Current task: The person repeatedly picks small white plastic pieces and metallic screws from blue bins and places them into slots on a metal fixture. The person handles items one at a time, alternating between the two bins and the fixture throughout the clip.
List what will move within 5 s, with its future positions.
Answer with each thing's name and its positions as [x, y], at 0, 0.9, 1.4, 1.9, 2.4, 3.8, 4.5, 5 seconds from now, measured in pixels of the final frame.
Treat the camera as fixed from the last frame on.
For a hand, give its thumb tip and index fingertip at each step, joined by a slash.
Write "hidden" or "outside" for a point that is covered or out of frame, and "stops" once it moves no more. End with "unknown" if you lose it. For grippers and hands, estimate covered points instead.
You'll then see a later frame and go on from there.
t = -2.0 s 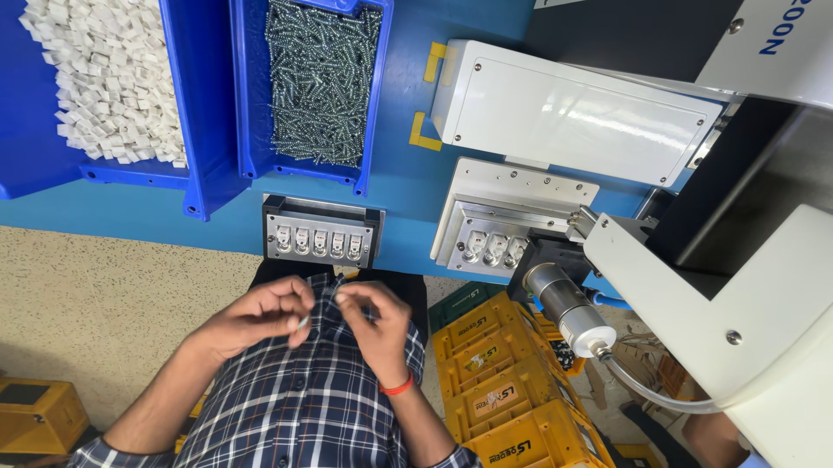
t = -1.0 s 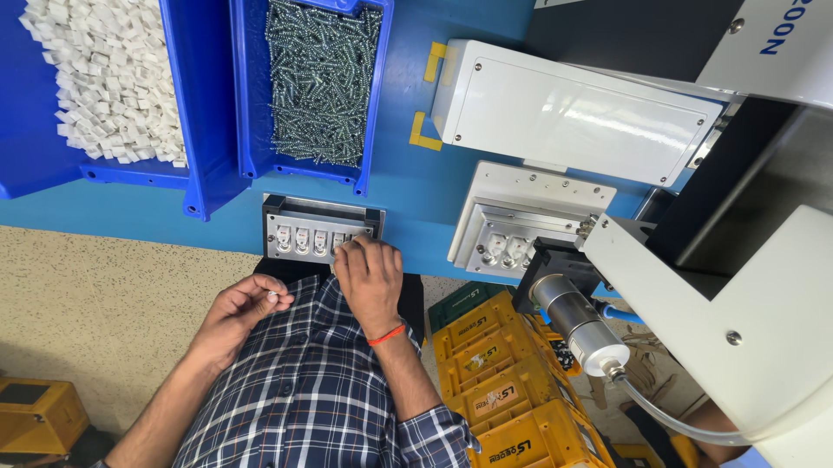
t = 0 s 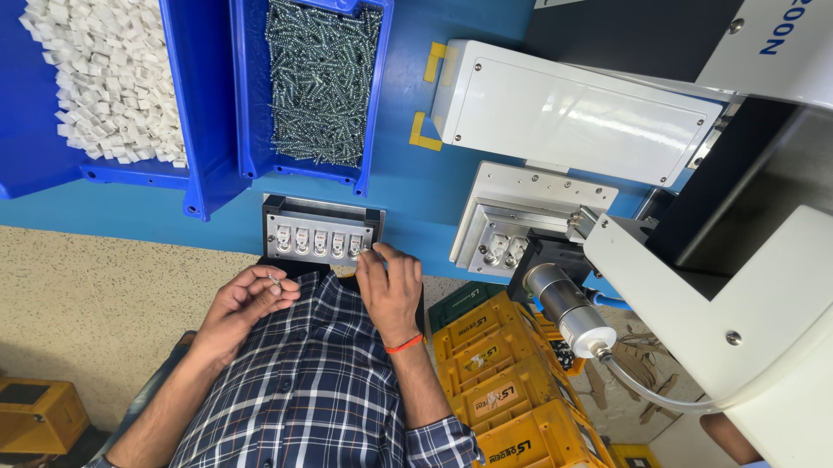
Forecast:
few metal screws: [275, 285] [298, 291] [299, 286] [279, 273] [283, 276] [277, 277] [242, 261] [244, 259]
metal screw: hidden hidden [308, 285] [338, 252] [338, 245] hidden hidden hidden
left hand: [273, 290]/[285, 276] [297, 300]/[302, 284] [297, 291]/[306, 281] [278, 281]/[294, 267] [282, 281]/[292, 260] [274, 275]/[275, 250] [230, 259]/[239, 247] [227, 265]/[236, 254]
right hand: [359, 259]/[367, 253] [300, 301]/[306, 287] [314, 287]/[316, 277] [337, 261]/[342, 254] [338, 256]/[338, 246] [294, 282]/[289, 271] [307, 252]/[306, 243] [312, 165]/[312, 152]

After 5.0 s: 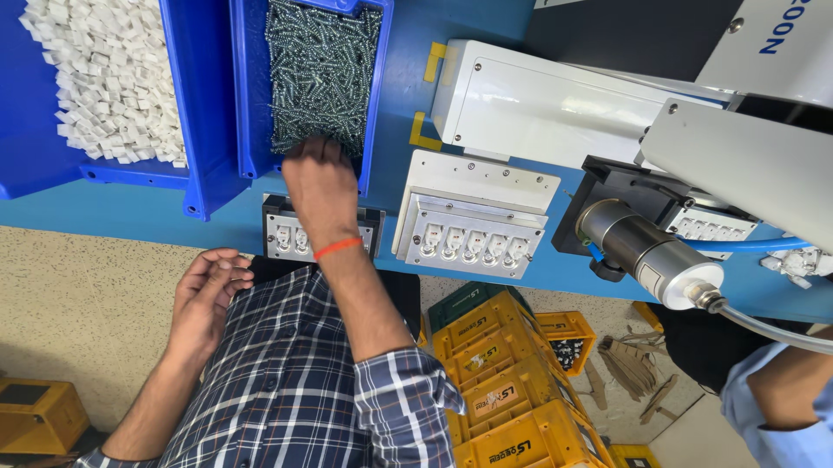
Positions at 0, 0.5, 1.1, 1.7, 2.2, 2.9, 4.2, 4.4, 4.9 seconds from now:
few metal screws: [242, 260] [231, 269] [264, 298] hidden hidden hidden hidden hidden hidden
handful of white plastic pieces: hidden hidden hidden hidden hidden hidden [204, 296] [226, 301] [263, 288]
left hand: [224, 265]/[233, 254] [225, 272]/[228, 256] [258, 310]/[264, 291] [213, 198]/[177, 152] [127, 195]/[119, 188] [192, 140]/[173, 122] [185, 276]/[217, 267] [213, 289]/[243, 265] [253, 282]/[273, 263]
right hand: [311, 166]/[311, 153] [287, 205]/[286, 194] [268, 326]/[270, 308] [287, 270]/[293, 261] [288, 249]/[283, 237] [285, 255]/[287, 240] [234, 316]/[225, 289] [249, 301]/[241, 276] [274, 299]/[280, 285]

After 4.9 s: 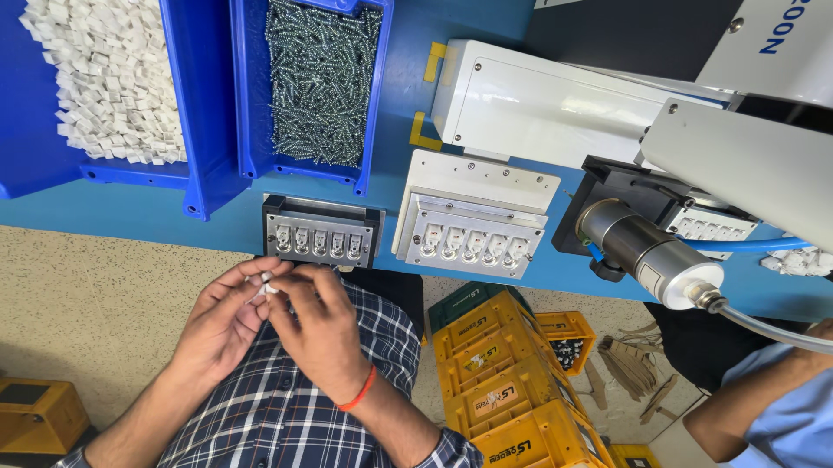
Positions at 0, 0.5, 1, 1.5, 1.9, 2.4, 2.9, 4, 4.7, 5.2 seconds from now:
handful of white plastic pieces: [263, 286] [244, 273] [246, 276] [265, 273] [279, 267] [263, 270] [259, 265] [266, 261] [261, 262] [255, 267]
small white plastic piece: hidden hidden hidden hidden [316, 270] [335, 242] [336, 242] hidden hidden [337, 240]
left hand: [252, 280]/[272, 261] [236, 263]/[257, 263] [257, 282]/[263, 264] [282, 289]/[284, 270] [284, 275]/[300, 261] [258, 259]/[281, 261] [260, 263]/[276, 260] [263, 258]/[285, 253] [255, 263]/[273, 251] [270, 275]/[284, 245]
right hand: [274, 298]/[280, 284] [359, 263]/[357, 250] [357, 249]/[358, 240] [336, 265]/[338, 248] [323, 273]/[321, 265] [339, 246]/[337, 237] [340, 241]/[337, 238] [322, 248]/[314, 238] [319, 238]/[317, 233] [275, 278]/[264, 258]

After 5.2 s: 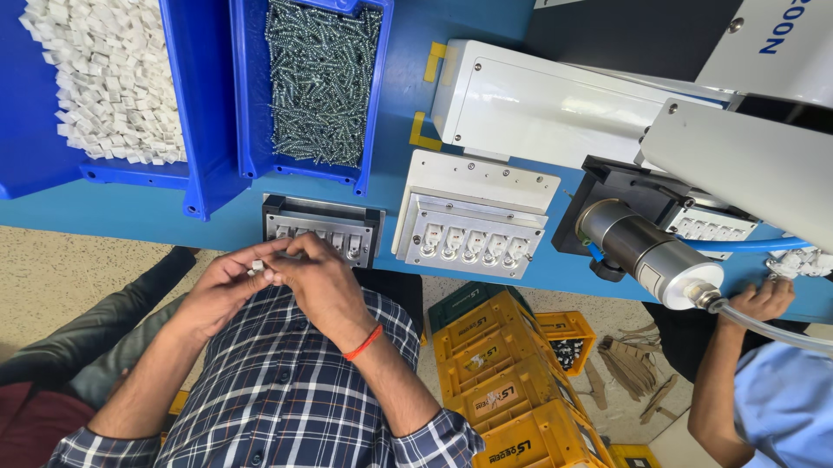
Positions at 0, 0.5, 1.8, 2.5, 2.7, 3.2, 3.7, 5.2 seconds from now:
handful of white plastic pieces: [256, 266] [260, 265] [235, 264] hidden hidden hidden hidden hidden
left hand: [270, 275]/[285, 245] [261, 264]/[277, 252] [249, 271]/[253, 258] [124, 212]/[115, 192] [195, 241]/[196, 231] [281, 249]/[278, 229] [315, 257]/[313, 236] outside
right hand: [276, 278]/[264, 257] [303, 255]/[300, 246] [267, 277]/[260, 262] [281, 238]/[280, 232] [283, 235]/[280, 231] [299, 248]/[301, 237] [335, 254]/[339, 240] [316, 240]/[303, 205]

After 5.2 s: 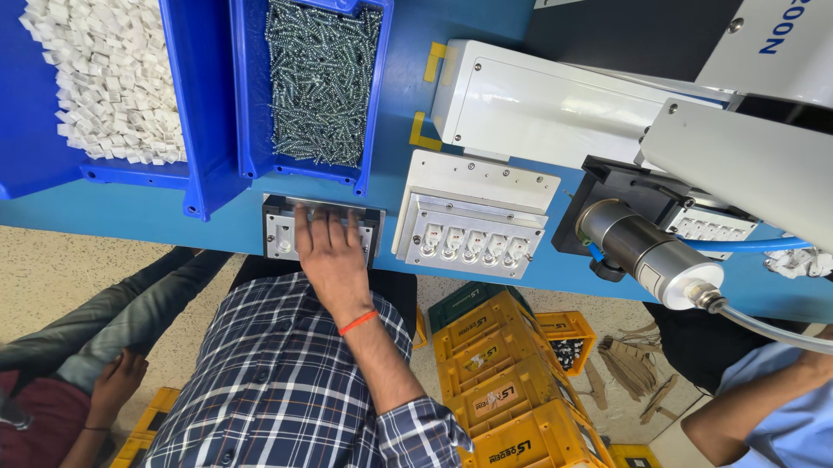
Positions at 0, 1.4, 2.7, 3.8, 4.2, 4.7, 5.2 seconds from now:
five-slot metal fixture plate: [316, 239] hidden hidden [725, 230] [722, 228] [722, 228] hidden
five-slot metal fixture plate: [472, 243] [475, 301] [330, 244] [326, 237] stops
five-slot metal fixture plate: [712, 229] [711, 229] [470, 255] [483, 240] stops
few metal screws: hidden hidden hidden hidden hidden [322, 129] [307, 218]
left hand: outside [418, 297]/[435, 265] [324, 262]/[329, 219] [337, 279]/[336, 260] [350, 150]/[356, 118] [324, 114]/[328, 117] [297, 204]/[312, 208]
right hand: [315, 241]/[303, 207] [711, 235]/[727, 219] [464, 282]/[472, 213] [665, 185]/[676, 175] [548, 281]/[560, 274] [496, 313]/[502, 305] [401, 325]/[409, 311]

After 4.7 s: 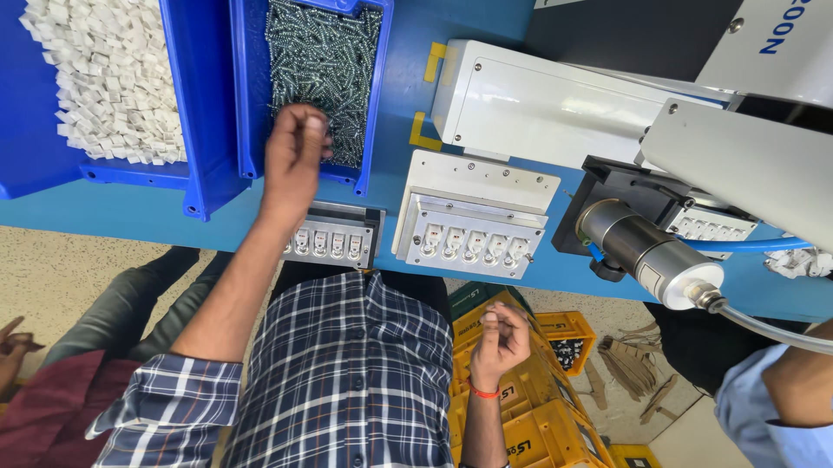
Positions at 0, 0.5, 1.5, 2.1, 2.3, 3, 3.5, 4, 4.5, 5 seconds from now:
few metal screws: [316, 134] [301, 222] [293, 311] [251, 265] [250, 265] [259, 266] [262, 265] [295, 277] [291, 264] [279, 269]
metal screw: hidden hidden hidden [337, 266] [348, 255] [344, 259] [352, 247] [352, 247] [352, 247] hidden
left hand: [318, 119]/[322, 121] [291, 208]/[307, 212] [299, 323]/[304, 306] [257, 268]/[266, 259] [256, 268]/[268, 261] [262, 268]/[275, 262] [266, 268]/[278, 262] [305, 282]/[316, 280] [291, 273]/[311, 259] [277, 276]/[291, 265]
right hand: [491, 316]/[497, 308] [395, 329]/[404, 314] [312, 329]/[309, 316] [335, 278]/[340, 270] [335, 261]/[339, 254] [339, 265]/[350, 261] [352, 261]/[358, 255] [317, 291]/[319, 277] [333, 265]/[339, 258] [332, 260]/[336, 252]

